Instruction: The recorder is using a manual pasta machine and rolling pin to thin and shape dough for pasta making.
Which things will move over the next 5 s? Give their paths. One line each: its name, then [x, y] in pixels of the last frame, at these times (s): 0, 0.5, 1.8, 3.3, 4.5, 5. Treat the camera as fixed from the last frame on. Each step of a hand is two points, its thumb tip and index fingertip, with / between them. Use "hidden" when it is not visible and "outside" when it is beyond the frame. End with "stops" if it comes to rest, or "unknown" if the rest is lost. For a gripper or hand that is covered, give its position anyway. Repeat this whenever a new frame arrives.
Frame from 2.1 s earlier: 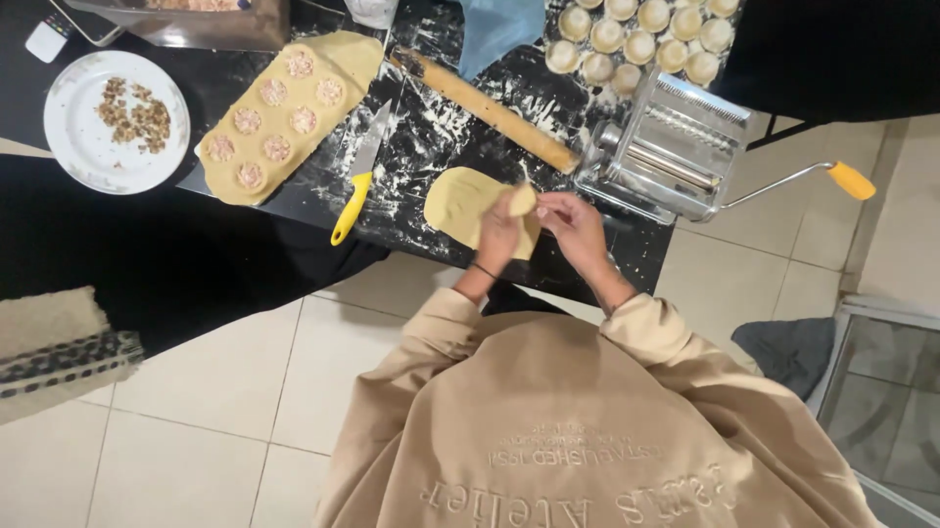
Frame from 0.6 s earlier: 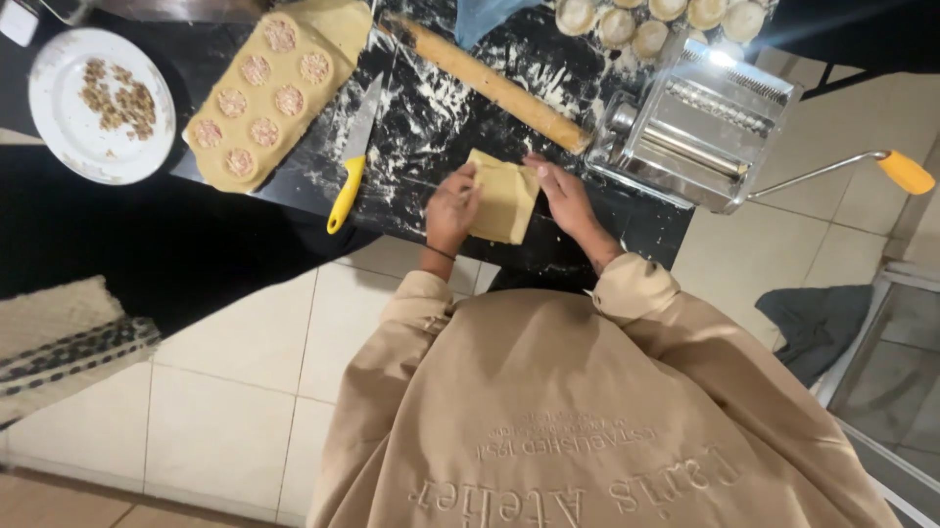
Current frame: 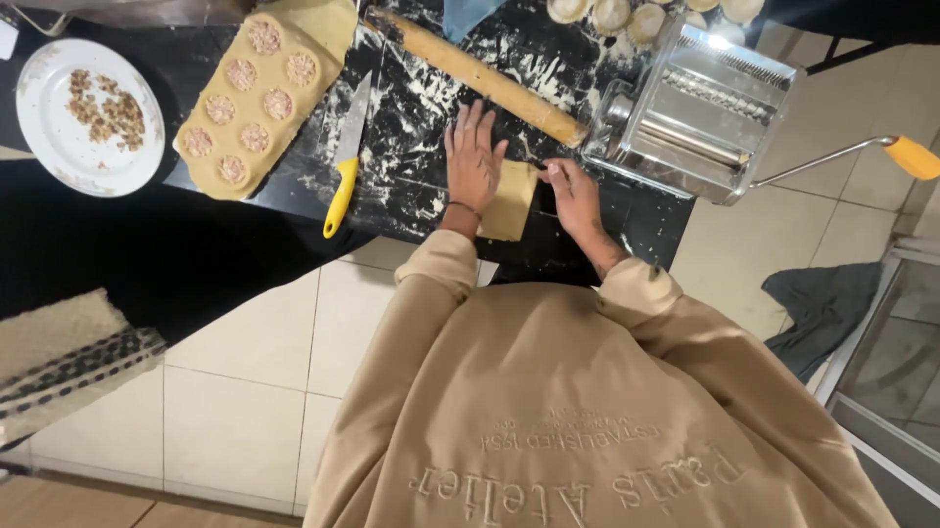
piece of yellow pasta dough: [502, 201] [506, 207] [483, 202] [491, 172] [484, 205] [474, 210]
left hand: [504, 141]/[490, 111] [510, 137]/[467, 101] [472, 170]/[468, 171] [500, 104]/[457, 89] [511, 145]/[508, 132] [518, 164]/[505, 123]
right hand: [552, 165]/[548, 163] [547, 177]/[552, 167] [496, 195]/[495, 178] [550, 168]/[554, 155] [504, 194]/[505, 189] [527, 190]/[529, 184]

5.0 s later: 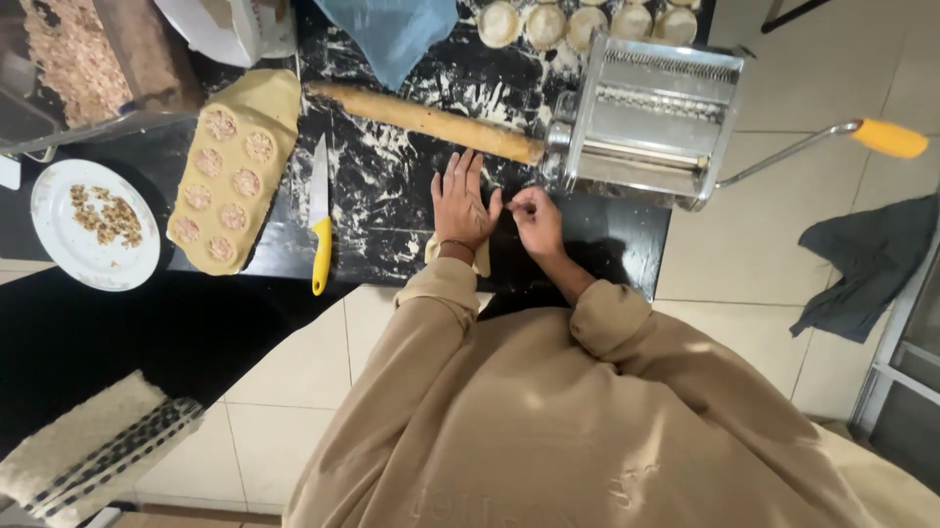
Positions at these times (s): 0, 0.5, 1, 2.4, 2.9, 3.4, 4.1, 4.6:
piece of yellow pasta dough: [463, 242] [477, 226] [473, 242] [486, 239] [493, 223] [494, 230] [513, 231] [513, 247]
left hand: [498, 190]/[478, 153] [473, 167]/[472, 141] [456, 244]/[443, 247] [508, 192]/[497, 159] [512, 167]/[494, 136] [457, 250]/[471, 261] [494, 173]/[509, 199] [504, 177]/[504, 183]
right hand: [517, 208]/[517, 202] [499, 206]/[499, 193] [476, 228]/[487, 213] [530, 214]/[529, 201] [528, 204]/[519, 183] [508, 218]/[515, 198] [529, 241]/[533, 218] [520, 231]/[520, 223]

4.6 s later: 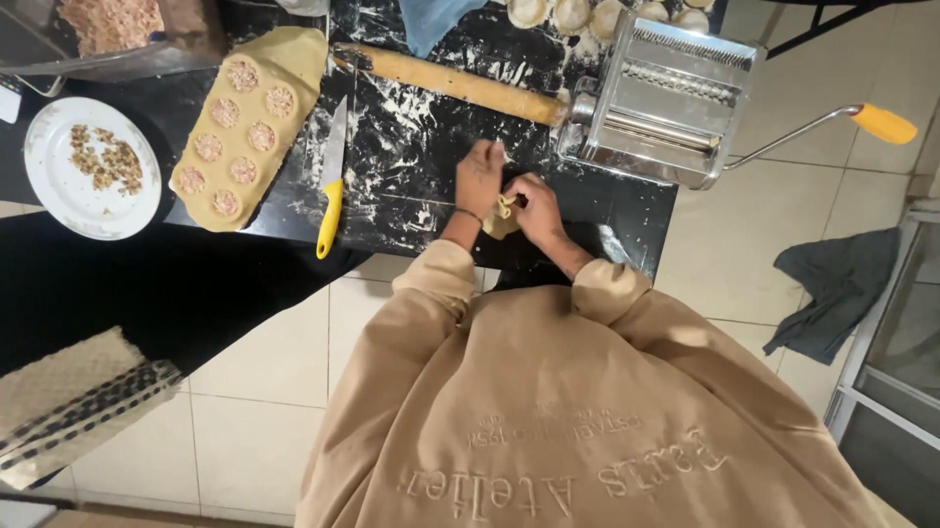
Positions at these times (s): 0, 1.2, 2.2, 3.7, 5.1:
piece of yellow pasta dough: [501, 217] [501, 206] [500, 210] [523, 208] [512, 240]
left hand: [498, 144]/[496, 153] [512, 154]/[483, 116] [506, 150]/[509, 167] [517, 163]/[497, 142] [489, 176]/[505, 196]
right hand: [509, 203]/[509, 194] [522, 196]/[525, 183] [508, 215]/[516, 205] [521, 224]/[529, 196] [507, 218]/[496, 219]

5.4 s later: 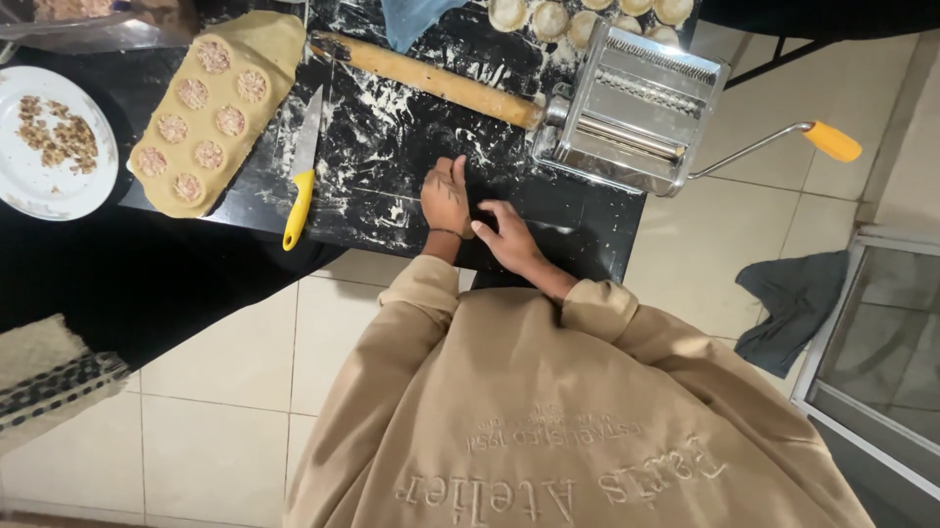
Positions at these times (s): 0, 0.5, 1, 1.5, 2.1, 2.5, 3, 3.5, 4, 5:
piece of yellow pasta dough: [464, 227] [465, 217] [465, 207] [469, 209] [468, 222] [465, 224] [474, 223] [478, 220] [475, 216] [470, 212]
left hand: [460, 157]/[452, 173] [480, 177]/[465, 155] [490, 187]/[462, 146] [495, 182]/[452, 139] [466, 181]/[462, 181] [452, 148]/[450, 159] [497, 185]/[489, 156] [493, 174]/[478, 133] [492, 173]/[480, 143] [463, 216]/[450, 208]
right hand: [475, 222]/[482, 202] [492, 203]/[493, 190] [494, 186]/[498, 170] [498, 189]/[498, 183] [484, 223]/[483, 200] [470, 218]/[470, 200] [519, 193]/[518, 173] [521, 191]/[523, 174] [494, 237]/[500, 237] [477, 225]/[483, 193]

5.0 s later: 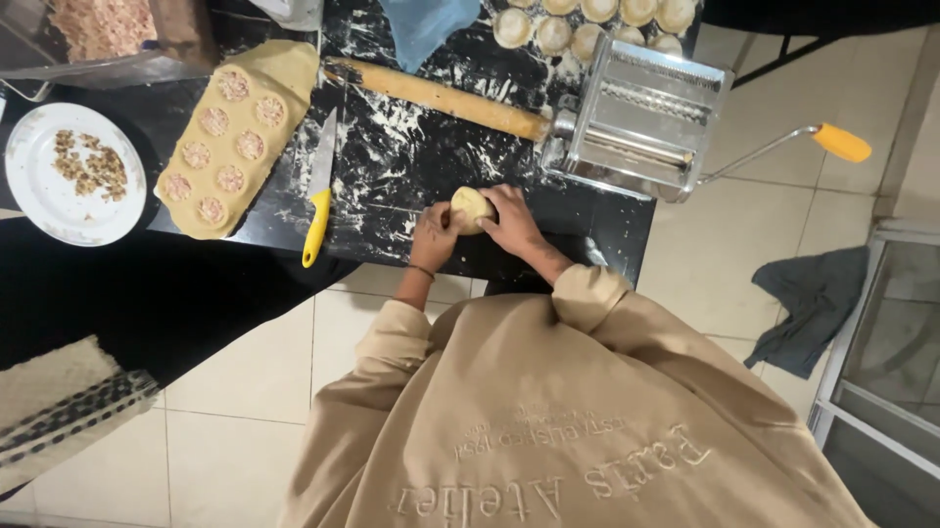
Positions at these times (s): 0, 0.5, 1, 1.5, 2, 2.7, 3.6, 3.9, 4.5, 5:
left hand: [464, 215]/[450, 208] [447, 164]/[443, 168] [497, 161]/[484, 137] [507, 194]/[493, 155] [506, 197]/[493, 152] [456, 166]/[454, 165] [454, 163]/[427, 154] [466, 166]/[421, 160] [511, 196]/[508, 171] [518, 191]/[504, 145]
right hand: [478, 224]/[482, 191] [478, 210]/[467, 198] [493, 211]/[496, 168] [513, 196]/[516, 172] [505, 196]/[511, 175] [503, 181]/[497, 178] [505, 206]/[501, 196] [486, 208]/[485, 194] [528, 200]/[519, 200] [532, 207]/[534, 195]

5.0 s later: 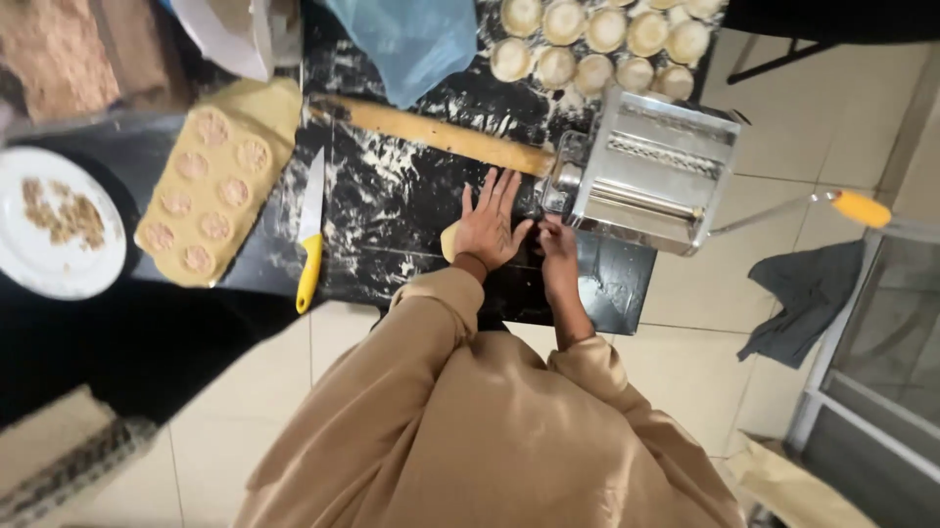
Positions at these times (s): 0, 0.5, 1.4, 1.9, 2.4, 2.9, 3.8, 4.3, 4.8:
piece of yellow pasta dough: [460, 241] [482, 227] [335, 232] [229, 252] [199, 239] [214, 256] [276, 260] [286, 267] [289, 274]
left hand: [529, 222]/[513, 172] [437, 213]/[448, 195] [355, 233]/[359, 205] [221, 249]/[236, 225] [204, 255]/[211, 224] [210, 263]/[221, 234] [260, 218]/[277, 241] [275, 221]/[290, 248] [281, 228]/[296, 255]
right hand: [542, 232]/[543, 218] [489, 231]/[512, 223] [341, 231]/[348, 222] [188, 24]/[183, 13] unknown

